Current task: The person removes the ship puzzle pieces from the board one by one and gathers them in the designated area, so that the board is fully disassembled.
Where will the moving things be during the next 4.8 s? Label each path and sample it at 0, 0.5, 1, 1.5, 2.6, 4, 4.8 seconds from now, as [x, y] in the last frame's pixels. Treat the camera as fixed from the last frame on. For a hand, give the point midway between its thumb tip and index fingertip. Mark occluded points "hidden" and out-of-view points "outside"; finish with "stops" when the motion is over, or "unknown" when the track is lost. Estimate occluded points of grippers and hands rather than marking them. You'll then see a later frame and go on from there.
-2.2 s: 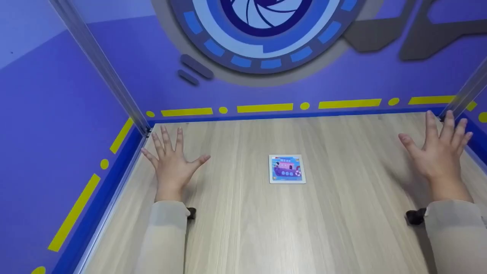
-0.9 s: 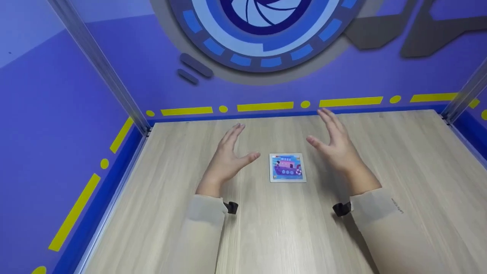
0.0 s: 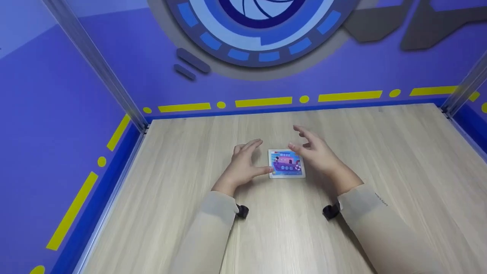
left hand: [270, 157] [274, 162] [274, 167] [276, 169] [277, 172] unknown
right hand: [294, 138] [288, 143] [286, 149] [282, 158] stops

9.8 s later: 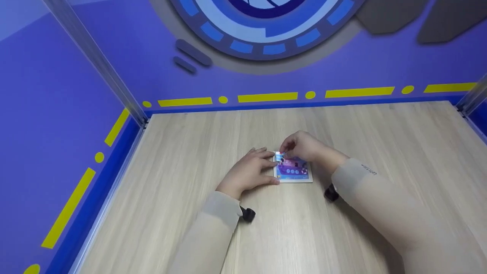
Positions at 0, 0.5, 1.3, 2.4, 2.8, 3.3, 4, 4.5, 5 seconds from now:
blue and white corner puzzle piece with dark spot: [280, 157] [281, 156] [305, 142] [359, 142] stops
right hand: [285, 158] [286, 156] [311, 143] [364, 143] [366, 143] [365, 143] [360, 137] [326, 135] [300, 147]

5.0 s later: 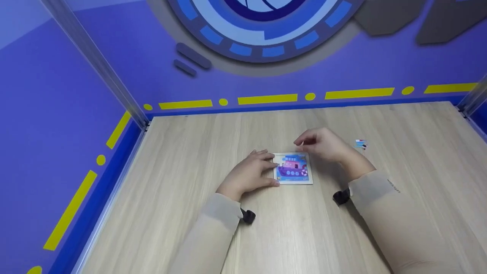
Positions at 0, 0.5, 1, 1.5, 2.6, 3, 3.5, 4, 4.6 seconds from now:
right hand: [299, 149] [292, 153] [292, 158] [291, 161] [291, 160] [294, 160] [295, 159] [297, 158] [296, 156]

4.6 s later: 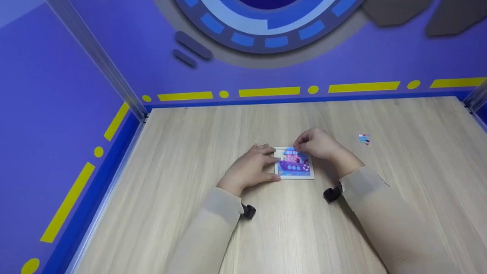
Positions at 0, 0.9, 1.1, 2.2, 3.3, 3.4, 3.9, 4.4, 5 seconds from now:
blue puzzle piece with ship cabin windows: [291, 152] [291, 152] [292, 151] [293, 149] [335, 133] [341, 133] [366, 131] [382, 134] [384, 138]
right hand: [298, 150] [299, 150] [299, 150] [300, 147] [343, 134] [348, 134] [376, 129] [392, 130] [392, 136]

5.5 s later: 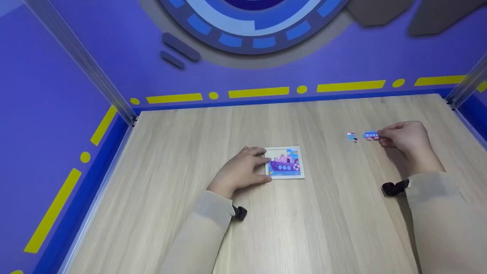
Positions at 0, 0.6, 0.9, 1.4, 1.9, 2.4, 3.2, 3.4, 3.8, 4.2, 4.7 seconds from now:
right hand: [381, 134] [380, 134] [373, 129] [331, 123] [303, 132] [296, 150] [293, 156] stops

